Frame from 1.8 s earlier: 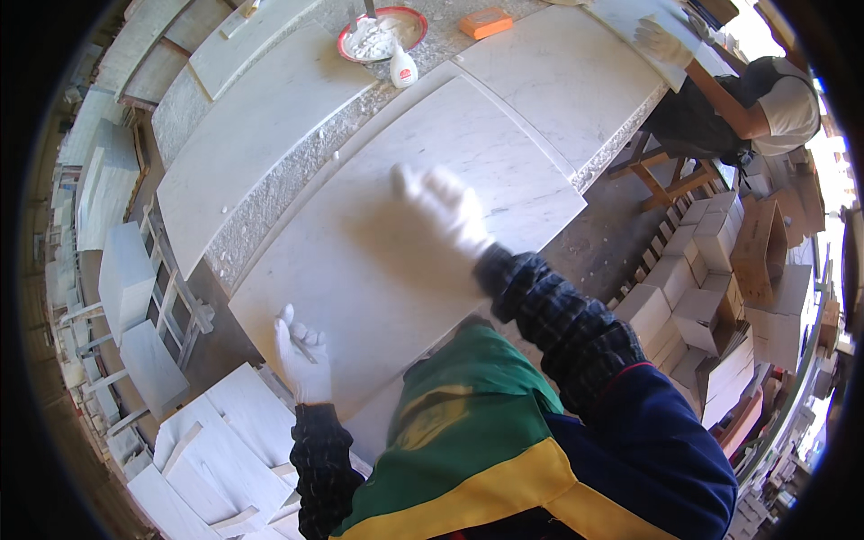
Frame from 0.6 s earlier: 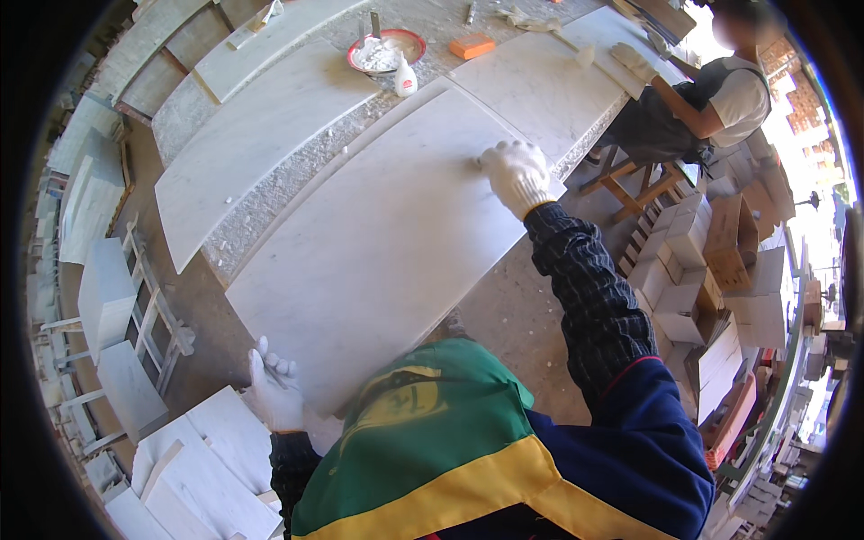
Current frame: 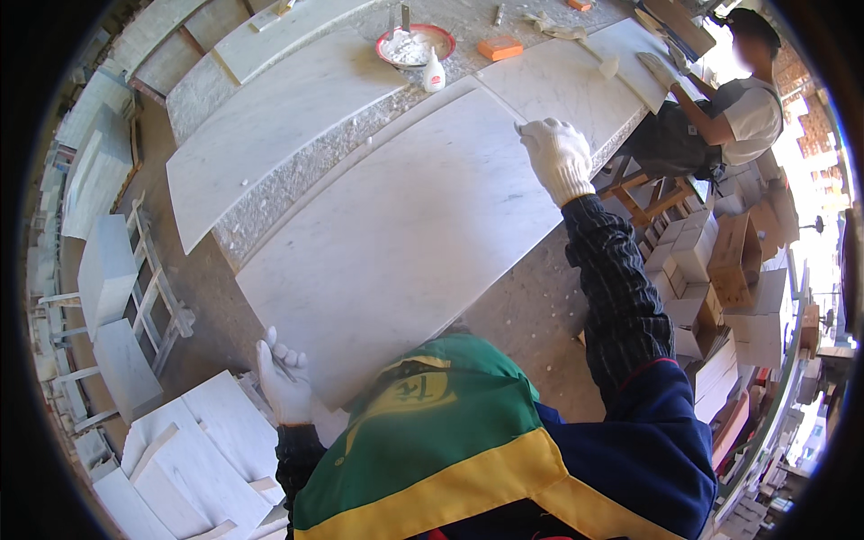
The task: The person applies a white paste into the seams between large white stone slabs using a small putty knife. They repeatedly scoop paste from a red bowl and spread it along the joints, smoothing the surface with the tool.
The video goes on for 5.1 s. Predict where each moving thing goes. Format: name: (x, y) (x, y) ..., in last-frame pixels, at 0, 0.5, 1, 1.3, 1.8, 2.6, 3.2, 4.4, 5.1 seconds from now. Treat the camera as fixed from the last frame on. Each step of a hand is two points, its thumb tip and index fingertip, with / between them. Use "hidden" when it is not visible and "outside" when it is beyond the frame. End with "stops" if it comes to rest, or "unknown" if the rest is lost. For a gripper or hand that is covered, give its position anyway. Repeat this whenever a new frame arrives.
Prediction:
small white glue bottle with red label: (433, 74) (433, 74) (433, 74) (433, 74) (433, 74) (433, 74) (380, 121) (339, 249) (350, 247)
narrow flat metal putty blade: hidden hidden hidden (307, 312) (415, 245) (485, 81) (442, 66) (488, 248) (482, 240)
small folded gray sandpaper piece: (522, 131) (507, 173) (490, 176) (529, 114) (537, 112) stops
left hand: (255, 343)/(270, 327) (257, 339)/(272, 324) (263, 333)/(276, 319) (305, 318)/(317, 306) (383, 224)/(386, 218) (442, 91)/(420, 88) (388, 143)/(382, 139) (349, 260)/(339, 245) (358, 260)/(343, 236)
right hand: (527, 142)/(527, 137) (514, 184)/(512, 173) (500, 180)/(500, 174) (533, 121)/(532, 113) (472, 170)/(461, 153) (496, 93)/(495, 86) (454, 64)/(450, 61) (508, 255)/(503, 246) (488, 257)/(486, 237)

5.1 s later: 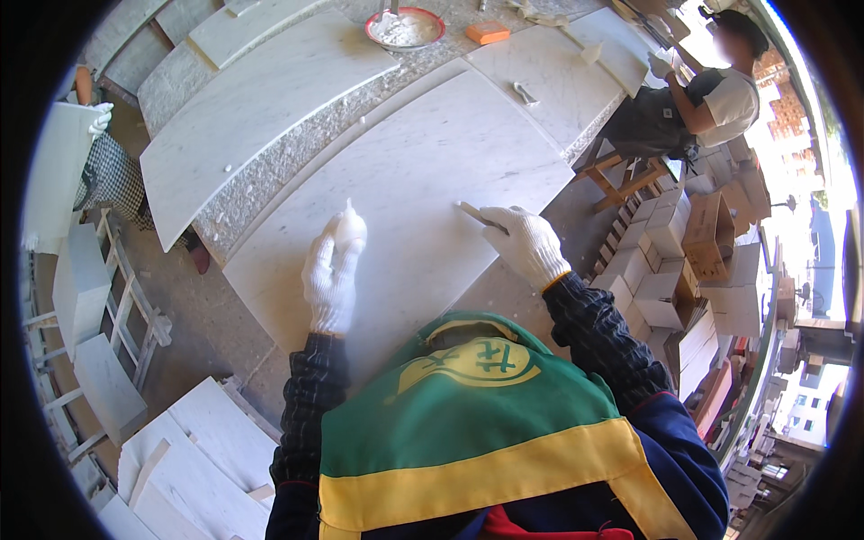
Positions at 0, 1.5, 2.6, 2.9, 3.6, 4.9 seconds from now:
small white glue bottle with red label: (350, 227) (351, 225) (355, 226) (386, 228) (421, 221) (428, 214)
narrow flat metal putty blade: (479, 216) (471, 212) (474, 225) (461, 203) (485, 244) (480, 248)
left hand: (355, 241)/(337, 218) (356, 241)/(339, 219) (359, 240)/(345, 219) (383, 248)/(371, 225) (421, 235)/(412, 219) (425, 223)/(408, 224)
right hand: (487, 232)/(483, 213) (483, 229)/(477, 211) (489, 240)/(484, 222) (477, 219)/(472, 204) (498, 264)/(498, 249) (491, 269)/(495, 254)

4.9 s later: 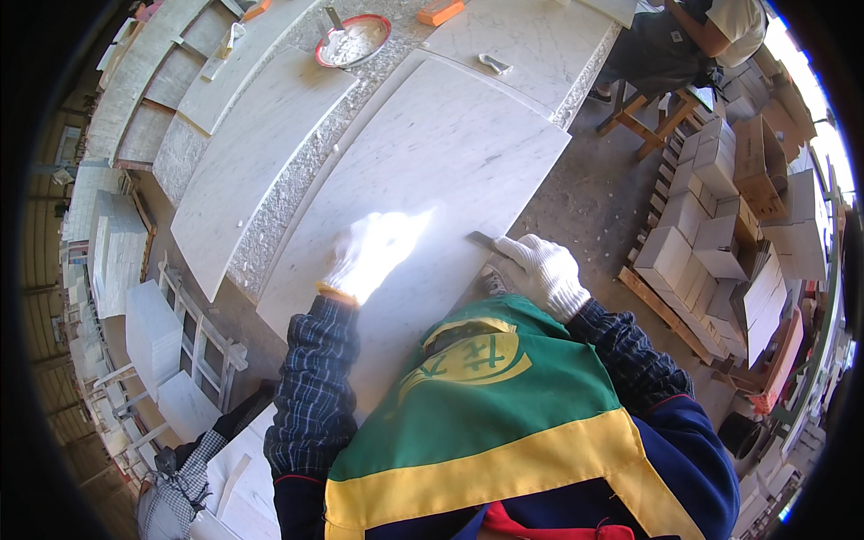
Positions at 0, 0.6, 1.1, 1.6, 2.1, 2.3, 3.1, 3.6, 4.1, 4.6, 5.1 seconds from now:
small white glue bottle with red label: (406, 228) (399, 228) (277, 192) stops
narrow flat metal putty blade: (485, 242) (486, 243) (494, 230) (502, 233) (508, 234) (504, 233) (535, 251) (553, 266) (568, 255) (538, 230) (476, 219)
left hand: (415, 234)/(403, 236) (398, 232)/(394, 219) (287, 195)/(279, 192) (298, 205)/(285, 198) (396, 255)/(362, 209) (445, 235)/(416, 179) (438, 198)/(415, 158) (460, 188)/(437, 140) (515, 231)/(503, 180) (467, 229)/(458, 186) (423, 248)/(407, 222)
right hand: (499, 262)/(503, 245) (502, 264)/(504, 246) (510, 255)/(506, 234) (517, 256)/(514, 237) (520, 261)/(519, 236) (519, 262)/(517, 235) (542, 278)/(545, 257) (558, 292)/(562, 270) (570, 282)/(574, 263) (544, 256)/(548, 233) (494, 248)/(489, 222)

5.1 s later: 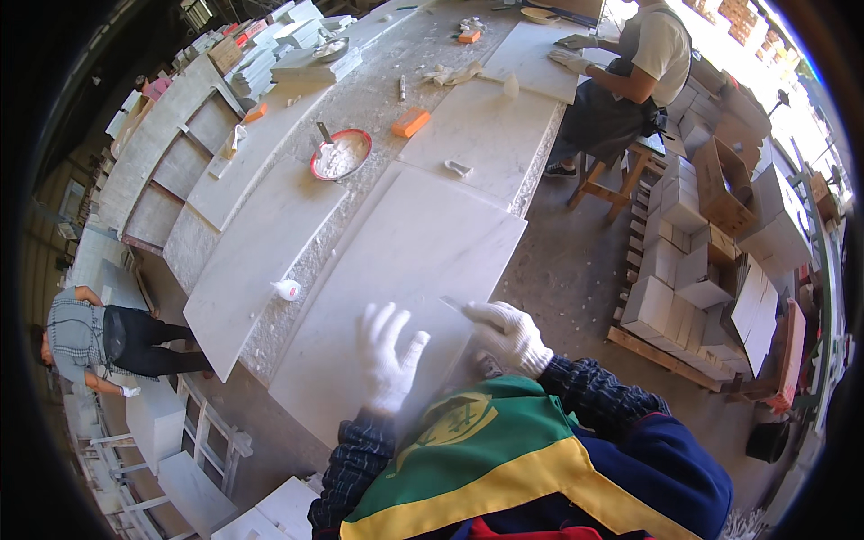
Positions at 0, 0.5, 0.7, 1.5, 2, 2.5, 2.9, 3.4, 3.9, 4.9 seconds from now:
narrow flat metal putty blade: (456, 306) (464, 303) (513, 269) (443, 294) (435, 294) (446, 296) (438, 293) (442, 293) (442, 293) (501, 305)
left hand: (414, 336)/(398, 315) (455, 335)/(448, 310) (476, 336)/(476, 299) (368, 303)/(348, 285) (369, 303)/(350, 285) (369, 303)/(349, 284) (372, 304)/(351, 286) (372, 302)/(353, 285) (370, 300)/(351, 283) (444, 345)/(440, 322)
right hand: (474, 330)/(468, 308) (479, 324)/(473, 293) (511, 292)/(516, 266) (456, 314)/(440, 290) (448, 311)/(430, 289) (454, 315)/(441, 291) (446, 312)/(437, 291) (453, 309)/(441, 288) (450, 307)/(438, 288) (508, 335)/(509, 300)

